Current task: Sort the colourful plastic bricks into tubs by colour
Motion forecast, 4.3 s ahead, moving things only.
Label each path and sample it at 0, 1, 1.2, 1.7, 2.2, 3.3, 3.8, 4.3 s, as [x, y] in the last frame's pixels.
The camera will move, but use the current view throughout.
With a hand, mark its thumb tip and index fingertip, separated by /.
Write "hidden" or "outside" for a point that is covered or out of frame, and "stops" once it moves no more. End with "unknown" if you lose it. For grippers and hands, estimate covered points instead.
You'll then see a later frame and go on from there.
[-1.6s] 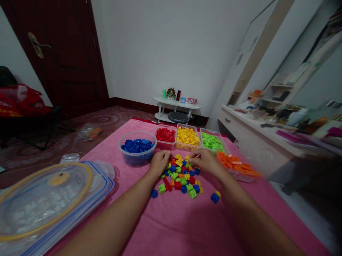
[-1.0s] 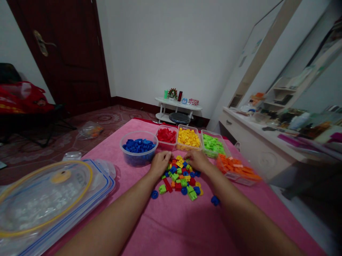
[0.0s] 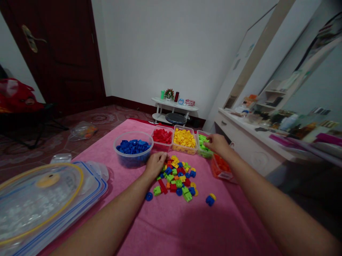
right hand: [206, 145]/[206, 142] [188, 170]/[186, 163] [186, 203]/[181, 199] [154, 198]/[152, 191] [185, 173]/[182, 168] [209, 136]/[210, 133] [205, 189]/[206, 183] [185, 167]/[181, 159]

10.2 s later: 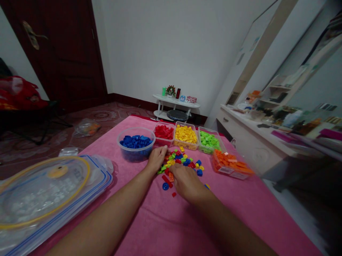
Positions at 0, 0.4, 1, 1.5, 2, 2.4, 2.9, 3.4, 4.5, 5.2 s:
blue brick: [200, 173] [200, 173] [200, 173] [200, 173] [200, 173] [199, 169] [166, 144] hidden hidden hidden
left hand: [167, 145]/[171, 152] [167, 145]/[171, 153] [168, 146]/[171, 153] [168, 145]/[171, 153] [168, 145]/[171, 153] [167, 145]/[171, 153] [167, 147]/[169, 155] [167, 146]/[171, 154] [179, 149]/[183, 149] [164, 171]/[168, 171]
right hand: [177, 175]/[171, 175] [174, 186]/[165, 178] [181, 183]/[174, 179] [231, 154]/[228, 148] [202, 165]/[195, 159] [202, 172]/[200, 170] [167, 148]/[166, 144] [183, 165]/[183, 155] [187, 155]/[184, 153] [196, 169]/[192, 166]

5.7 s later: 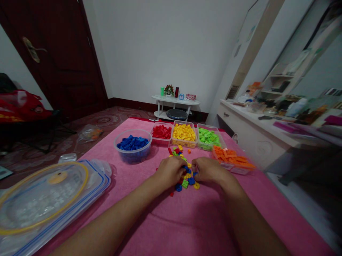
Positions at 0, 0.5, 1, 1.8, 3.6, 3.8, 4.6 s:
bunch of blue bricks: [185, 169] [176, 162] hidden hidden hidden hidden hidden
bunch of blue bricks: hidden hidden hidden hidden [148, 134] [126, 127] hidden
left hand: [184, 170]/[187, 171] [179, 148]/[185, 153] [152, 132]/[152, 132] [171, 176]/[179, 178] [153, 125]/[156, 128] [134, 122]/[138, 125] [179, 151]/[176, 158]
right hand: [196, 175]/[195, 171] [181, 155]/[178, 151] [180, 162]/[176, 160] [193, 170]/[190, 172] [188, 148]/[186, 147] [190, 155]/[187, 155] [189, 164]/[190, 162]

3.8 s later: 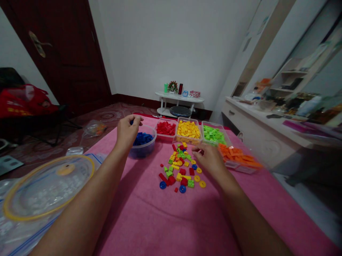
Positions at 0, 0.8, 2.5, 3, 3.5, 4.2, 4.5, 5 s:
flat green brick: hidden hidden [120, 240] [147, 208] hidden hidden hidden hidden
left hand: [140, 117]/[143, 120] [184, 148]/[181, 155] unknown
right hand: [195, 152]/[192, 152] [194, 161]/[194, 159] [137, 167]/[139, 165] [149, 215]/[147, 217] [188, 146]/[189, 144] [195, 158]/[195, 158] [196, 162]/[195, 160] [190, 147]/[187, 147]

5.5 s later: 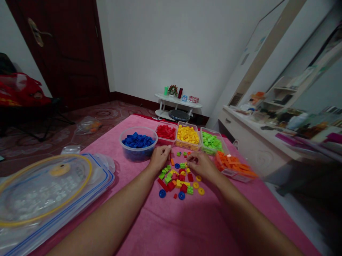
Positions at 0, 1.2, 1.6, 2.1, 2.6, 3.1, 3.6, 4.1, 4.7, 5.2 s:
yellow brick: hidden [189, 177] [189, 169] [193, 144] hidden hidden hidden hidden hidden hidden
small green brick: hidden [181, 166] [181, 166] [181, 166] [181, 166] [205, 142] hidden hidden hidden hidden
small orange piece: [189, 153] [189, 153] [189, 153] [189, 153] [189, 153] [189, 153] [189, 153] [219, 143] hidden hidden
right hand: [189, 163]/[186, 160] [187, 178]/[182, 178] [190, 171]/[186, 171] [191, 146]/[190, 144] [183, 160]/[183, 161] [203, 147]/[203, 149] [191, 156]/[187, 151] [221, 145]/[220, 143] [170, 163]/[171, 159] [174, 167]/[174, 165]

